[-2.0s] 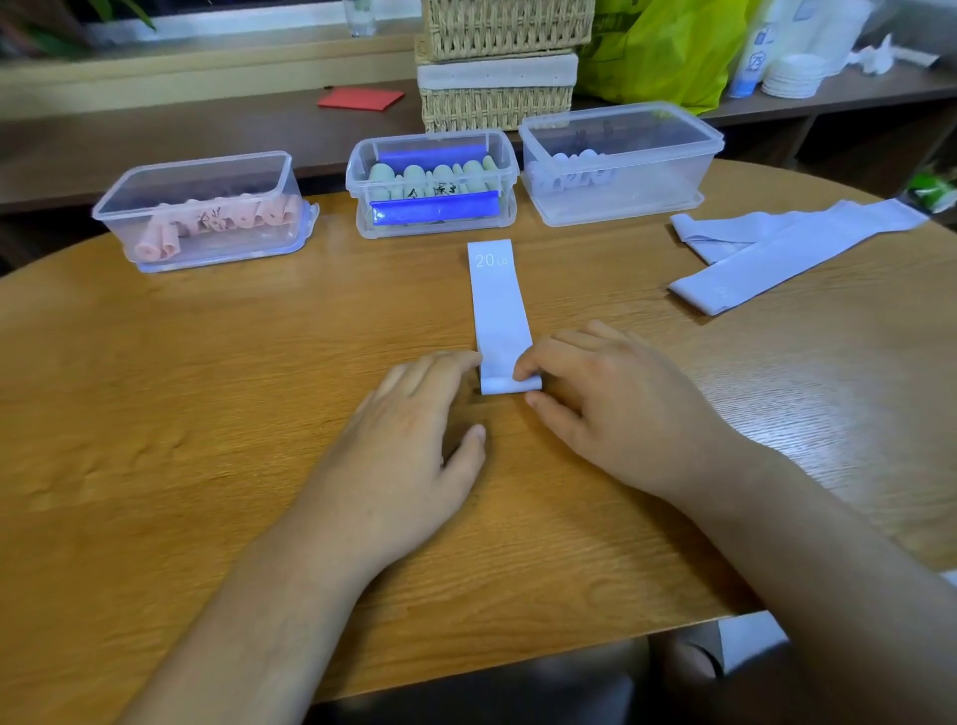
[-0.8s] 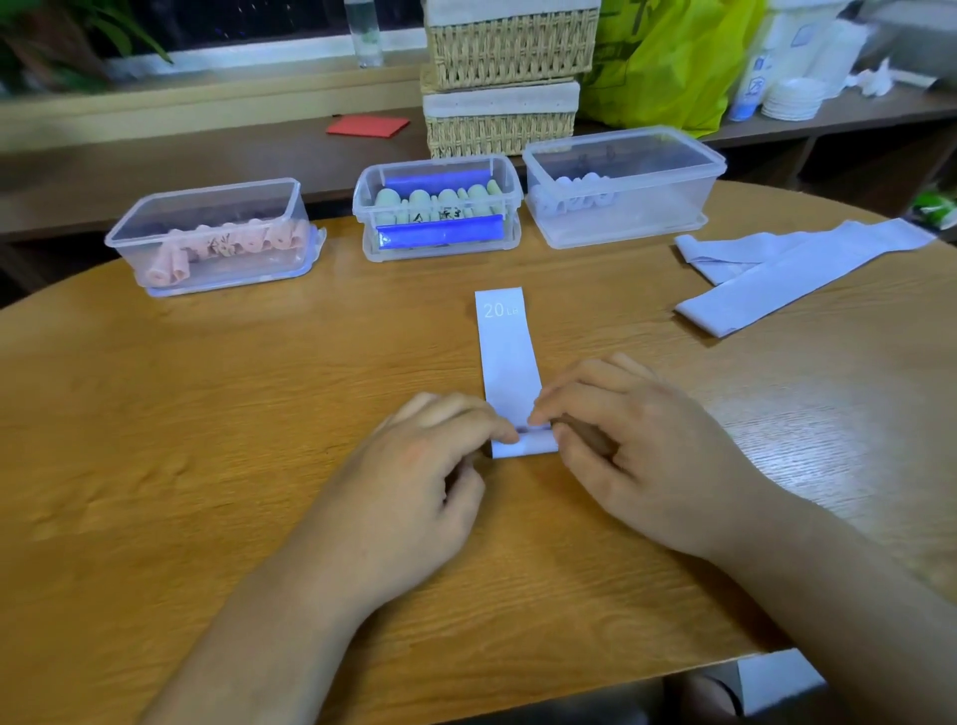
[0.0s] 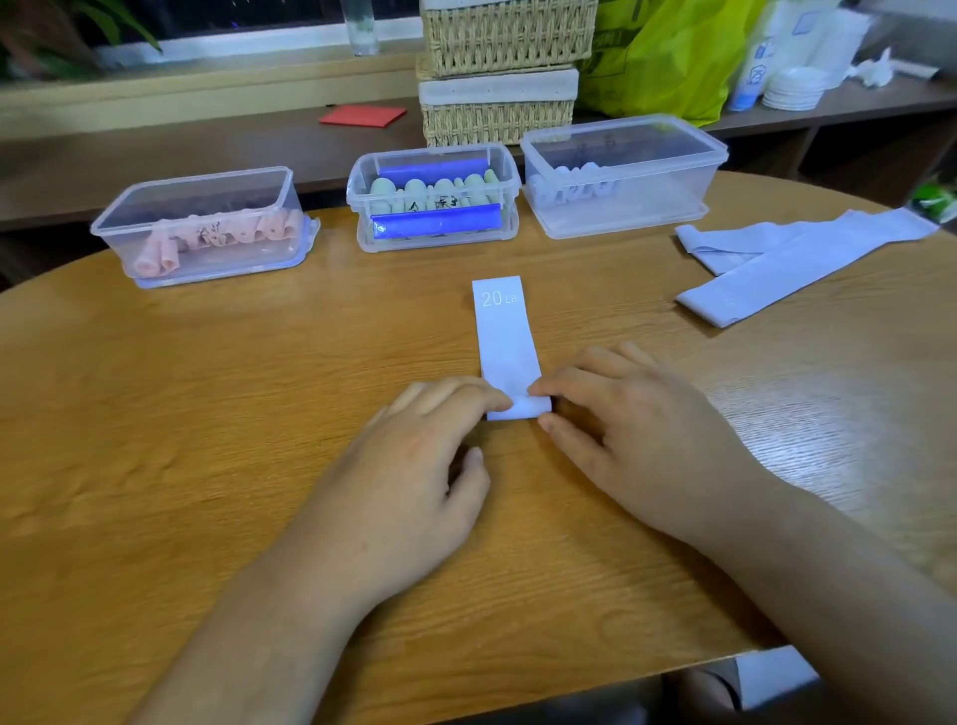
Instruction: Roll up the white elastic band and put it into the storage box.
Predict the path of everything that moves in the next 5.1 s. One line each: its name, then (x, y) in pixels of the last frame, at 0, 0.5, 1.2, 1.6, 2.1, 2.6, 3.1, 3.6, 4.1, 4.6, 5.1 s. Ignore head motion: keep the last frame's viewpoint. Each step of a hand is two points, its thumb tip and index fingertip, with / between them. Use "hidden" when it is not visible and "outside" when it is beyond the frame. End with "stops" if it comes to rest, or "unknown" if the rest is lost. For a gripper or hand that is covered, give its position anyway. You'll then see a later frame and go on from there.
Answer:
white elastic band: (508, 353) (522, 376) (521, 365) (522, 376) (526, 375) (527, 365) (518, 379) (512, 368) (509, 354) (505, 336) (466, 380)
left hand: (476, 451)/(515, 402) (458, 460)/(523, 412) (476, 451)/(515, 390) (470, 443)/(503, 395) (475, 449)/(517, 412) (481, 447)/(506, 375) (477, 450)/(509, 405) (484, 441)/(500, 362) (483, 434)/(483, 345) (472, 431)/(472, 346) (473, 382)/(452, 332)
right hand: (546, 414)/(531, 392) (552, 444)/(545, 434) (560, 435)/(543, 413) (553, 431)/(543, 413) (553, 428)/(539, 399) (553, 417)/(536, 386) (559, 424)/(562, 399) (558, 417)/(537, 396) (541, 411)/(518, 345) (517, 349)/(506, 327) (502, 376)/(475, 363)

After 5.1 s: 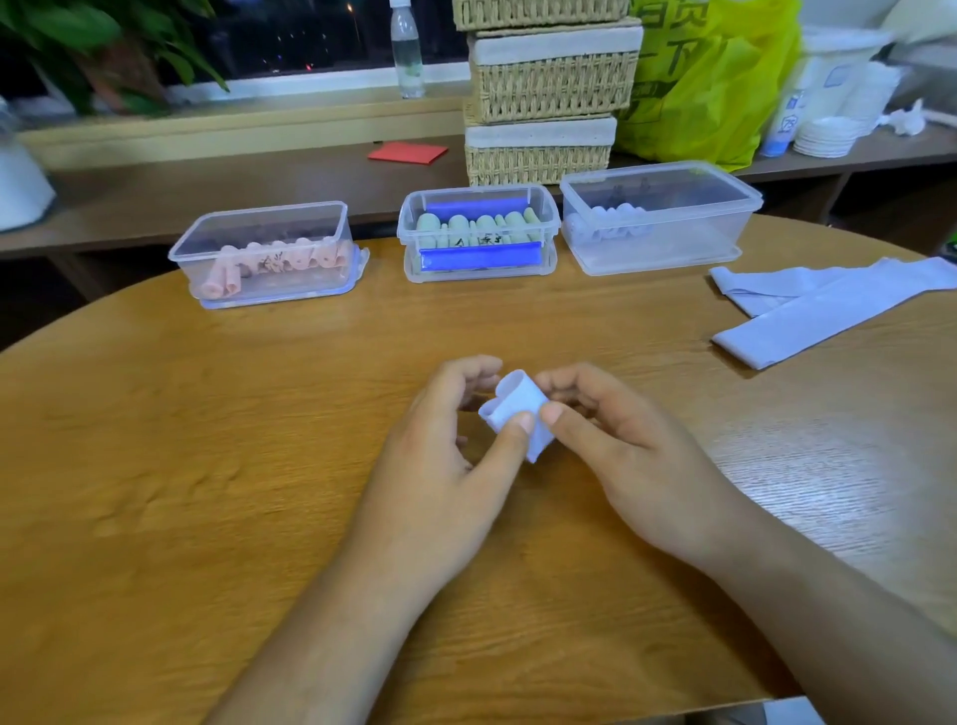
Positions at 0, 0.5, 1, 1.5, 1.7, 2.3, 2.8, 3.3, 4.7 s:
white elastic band: (517, 413) (521, 402) (529, 434) (529, 451) (542, 430) (538, 427) (756, 291) (675, 181) (658, 212)
left hand: (525, 415)/(506, 367) (546, 427)/(516, 372) (558, 476)/(537, 389) (540, 479)/(532, 409) (553, 474)/(534, 396) (559, 461)/(529, 402) (615, 324)/(609, 282) (608, 297)/(598, 260) (611, 299)/(605, 281)
right hand: (550, 409)/(525, 396) (548, 403)/(519, 402) (545, 429)/(502, 433) (521, 451)/(527, 433) (537, 430)/(538, 413) (541, 435)/(538, 406) (764, 295)/(770, 275) (687, 191)/(696, 179) (696, 170)/(694, 187)

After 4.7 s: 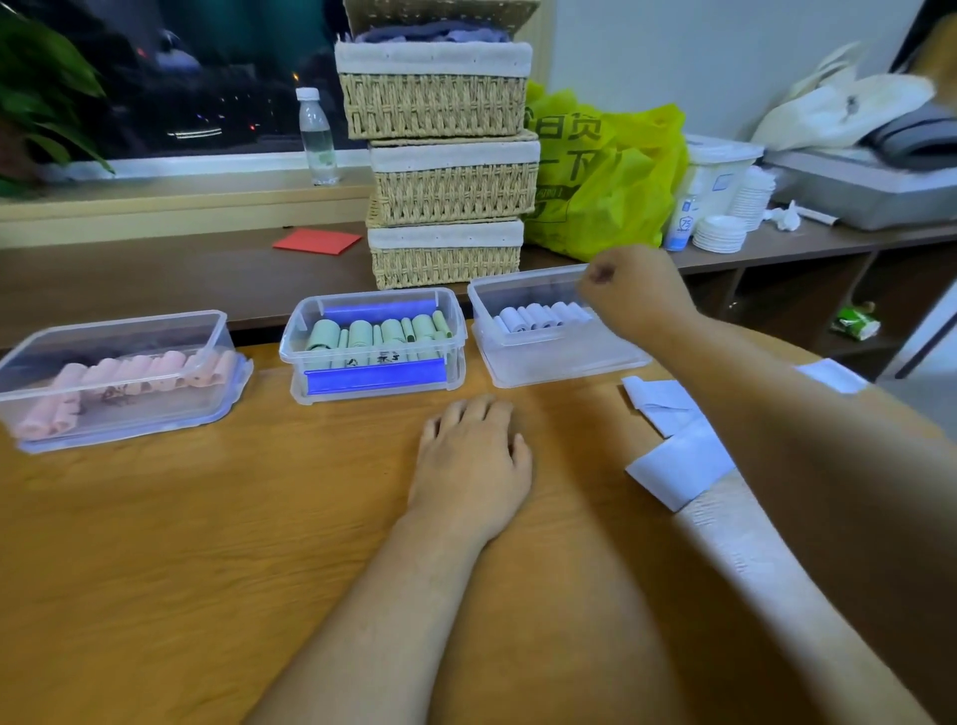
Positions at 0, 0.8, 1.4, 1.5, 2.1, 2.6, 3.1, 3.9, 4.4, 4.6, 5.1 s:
white elastic band: (706, 450) (720, 495) (459, 638) (449, 639) (402, 641) (377, 674) (352, 699) (359, 688) stops
left hand: (519, 426)/(515, 400) (495, 638)/(505, 594) (333, 724)/(375, 693) outside (334, 670)/(342, 576) (323, 705)/(334, 617) outside outside outside outside outside
right hand: (598, 284)/(598, 300) (582, 515)/(581, 522) (526, 608)/(488, 575) (528, 604)/(493, 572) (494, 638)/(454, 615) (465, 717)/(426, 708) outside outside outside outside outside

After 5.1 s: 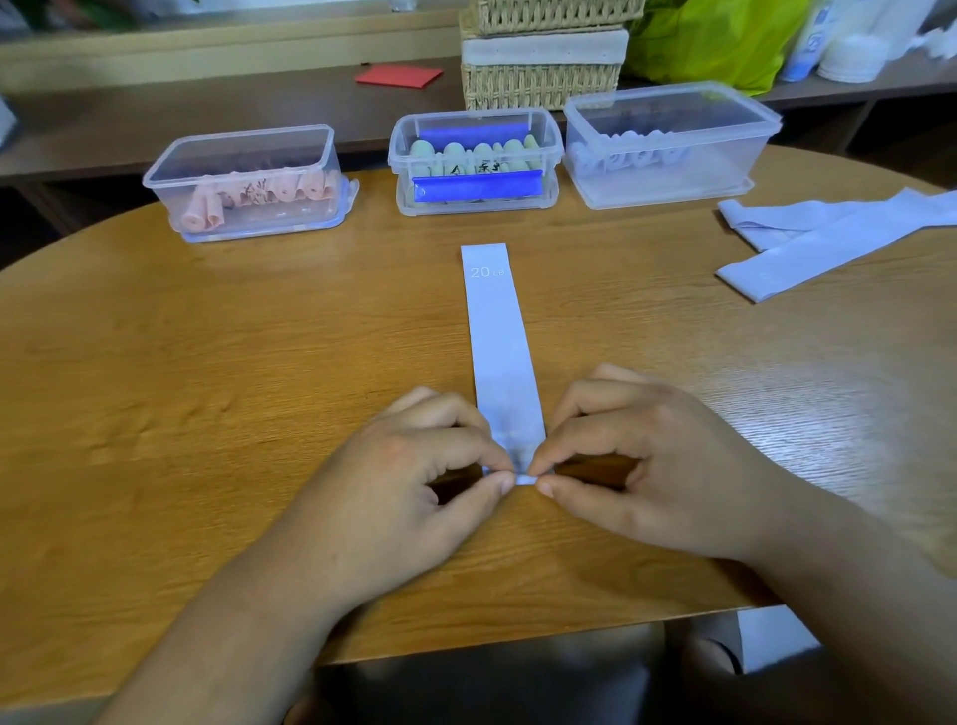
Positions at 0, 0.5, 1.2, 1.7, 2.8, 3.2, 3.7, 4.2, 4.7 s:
white elastic band: (501, 363) (500, 360) (499, 359) (500, 369) (498, 359) (498, 348) (496, 345) (495, 344) (494, 333)
left hand: (509, 479)/(515, 475) (508, 469)/(508, 456) (495, 465)/(506, 457) (505, 491)/(508, 481) (468, 450)/(494, 399) (479, 451)/(502, 437) (485, 444)/(502, 423) (478, 447)/(494, 420) (482, 436)/(495, 398)
right hand: (547, 481)/(536, 474) (547, 472)/(536, 469) (551, 473)/(535, 475) (557, 489)/(545, 496) (547, 464)/(530, 451) (547, 434)/(525, 435) (542, 447)/(529, 432) (546, 432)/(529, 426) (544, 420)/(519, 395)

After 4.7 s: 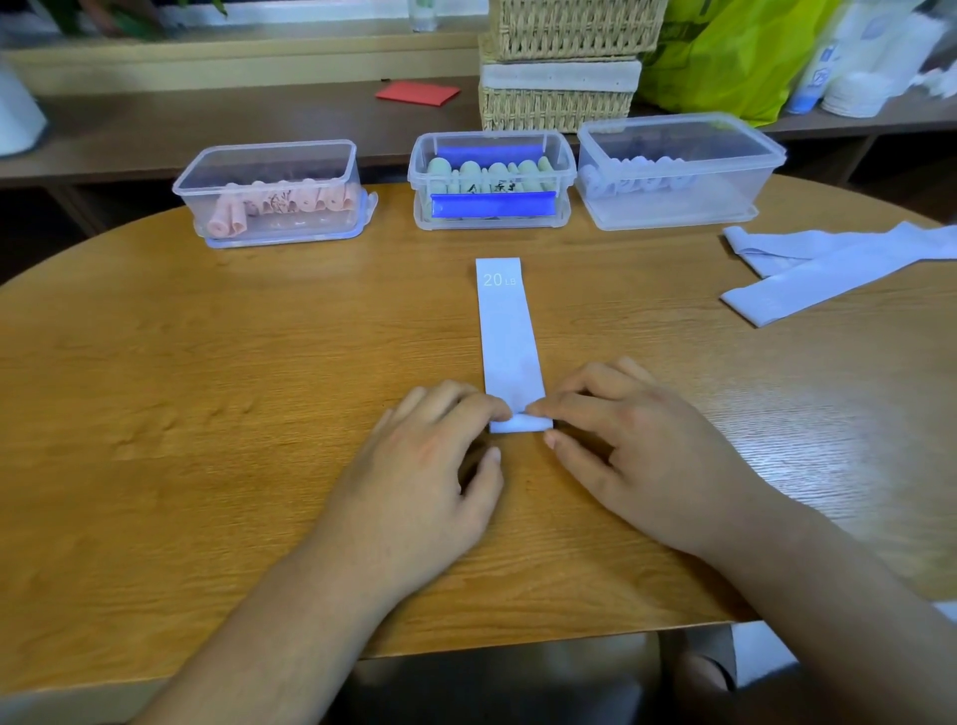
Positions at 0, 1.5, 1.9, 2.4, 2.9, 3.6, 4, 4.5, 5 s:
white elastic band: (508, 348) (506, 352) (505, 343) (515, 361) (516, 358) (516, 344) (530, 387) (528, 374) (527, 358)
left hand: (495, 447)/(507, 410) (486, 447)/(505, 397) (488, 439)/(489, 363) (489, 440)/(491, 371) (494, 447)/(511, 400) (496, 443)/(500, 372) (481, 451)/(506, 416) (497, 454)/(519, 394) (498, 449)/(512, 376)
right hand: (554, 433)/(530, 408) (547, 422)/(525, 383) (557, 419)/(527, 393) (548, 427)/(530, 409) (559, 406)/(533, 384) (546, 396)/(531, 369) (557, 440)/(546, 424) (566, 423)/(549, 415) (556, 403)/(539, 365)

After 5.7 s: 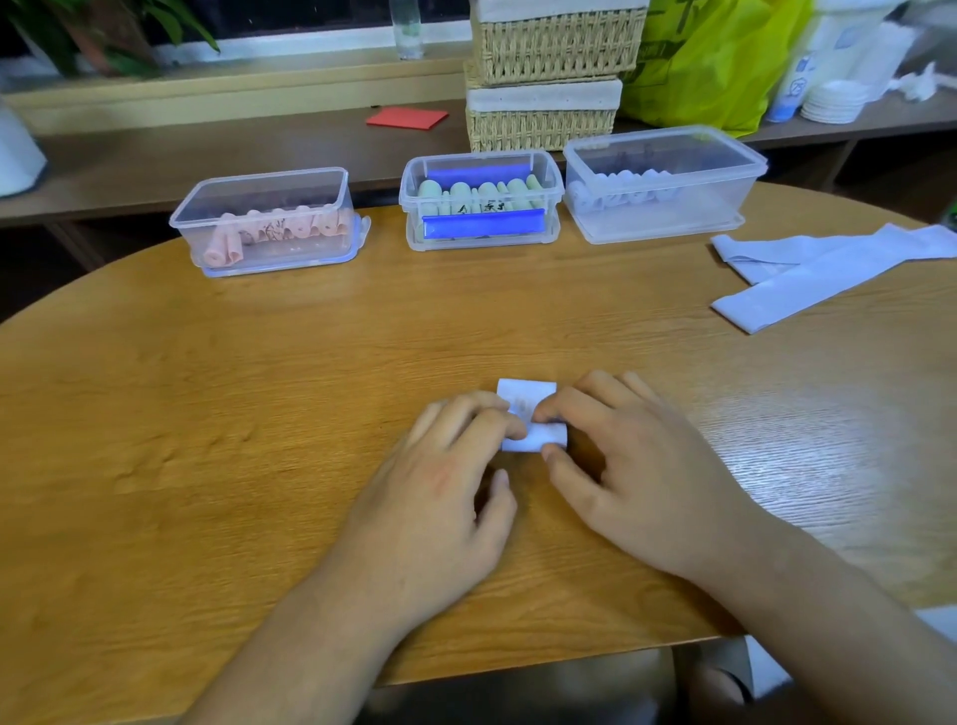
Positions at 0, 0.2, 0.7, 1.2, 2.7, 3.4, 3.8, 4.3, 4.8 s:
white elastic band: (531, 417) (530, 412) (529, 401) (508, 391) (517, 421) (504, 427) (540, 414) (765, 244) (696, 122)
left hand: (500, 476)/(522, 437) (501, 471)/(521, 413) (502, 466)/(509, 386) (490, 432)/(474, 362) (537, 467)/(505, 396) (515, 463)/(499, 402) (537, 455)/(528, 387) (618, 300)/(607, 255) (621, 262)/(607, 218)
right hand: (549, 451)/(538, 429) (559, 432)/(551, 412) (559, 430)/(547, 403) (525, 381)/(527, 385) (513, 416)/(498, 406) (503, 434)/(509, 413) (541, 414)/(539, 398) (764, 253)/(779, 225) (707, 115)/(733, 118)

